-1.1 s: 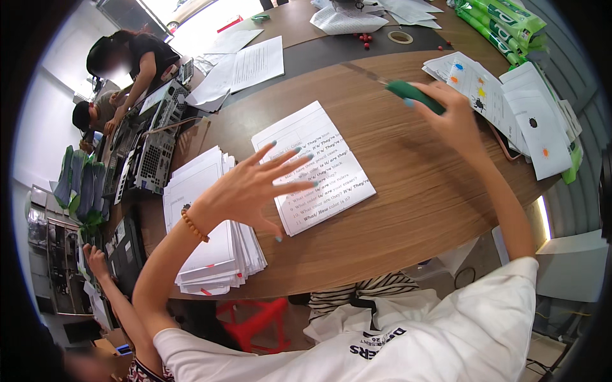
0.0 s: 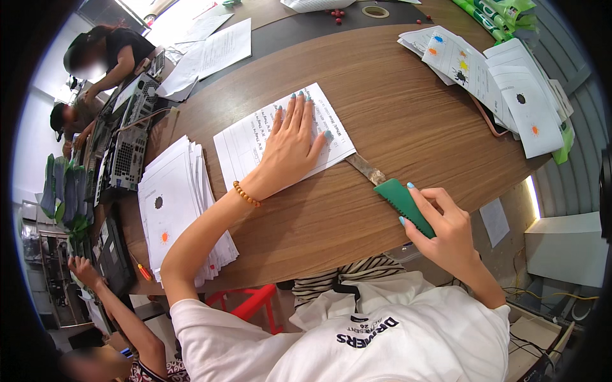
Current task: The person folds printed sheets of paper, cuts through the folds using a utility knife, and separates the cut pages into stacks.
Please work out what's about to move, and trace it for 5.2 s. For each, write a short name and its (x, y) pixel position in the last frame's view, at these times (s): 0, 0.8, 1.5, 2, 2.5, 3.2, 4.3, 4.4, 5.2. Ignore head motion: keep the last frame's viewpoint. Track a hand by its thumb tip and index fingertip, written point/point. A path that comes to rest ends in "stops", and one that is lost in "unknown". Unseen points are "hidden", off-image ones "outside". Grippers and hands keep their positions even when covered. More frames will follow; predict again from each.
green utility knife: (390, 191) (402, 153) (399, 192) (375, 138) (344, 68) (344, 68) hidden hidden (414, 181)
folded sheet with lines of text: (282, 140) (282, 142) (284, 142) (283, 143) (284, 141) (154, 189) (173, 207) stops
folded sheet with colorful paint splats: (464, 73) (464, 73) (464, 73) (464, 73) (464, 73) (464, 73) (305, 68) (288, 92) (295, 139)
left hand: (320, 134)/(306, 101) (305, 128)/(301, 101) (305, 128)/(302, 100) (310, 132)/(301, 101) (299, 120)/(286, 93) unknown
right hand: (410, 220)/(412, 189) (426, 178)/(424, 144) (423, 218)/(423, 188) (399, 159)/(397, 132) (351, 109)/(348, 110) (187, 217)/(161, 214) (393, 61)/(371, 50) (367, 91)/(339, 85) (441, 196)/(437, 167)

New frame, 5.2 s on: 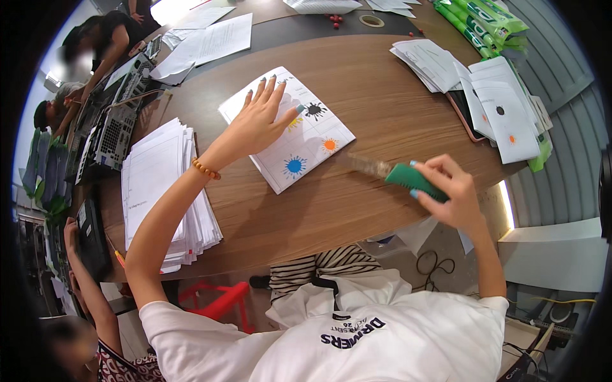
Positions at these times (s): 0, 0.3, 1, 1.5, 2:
green utility knife: (398, 175) (389, 176) (387, 155) (391, 148) (332, 86)
left hand: (296, 112)/(283, 82) (319, 122)/(296, 88) (316, 151)/(302, 106) (319, 158)/(341, 140) (322, 160)/(341, 143)
right hand: (422, 191)/(419, 163) (409, 194)/(408, 167) (406, 173)/(407, 149) (410, 164)/(408, 137) (349, 97)/(346, 76)

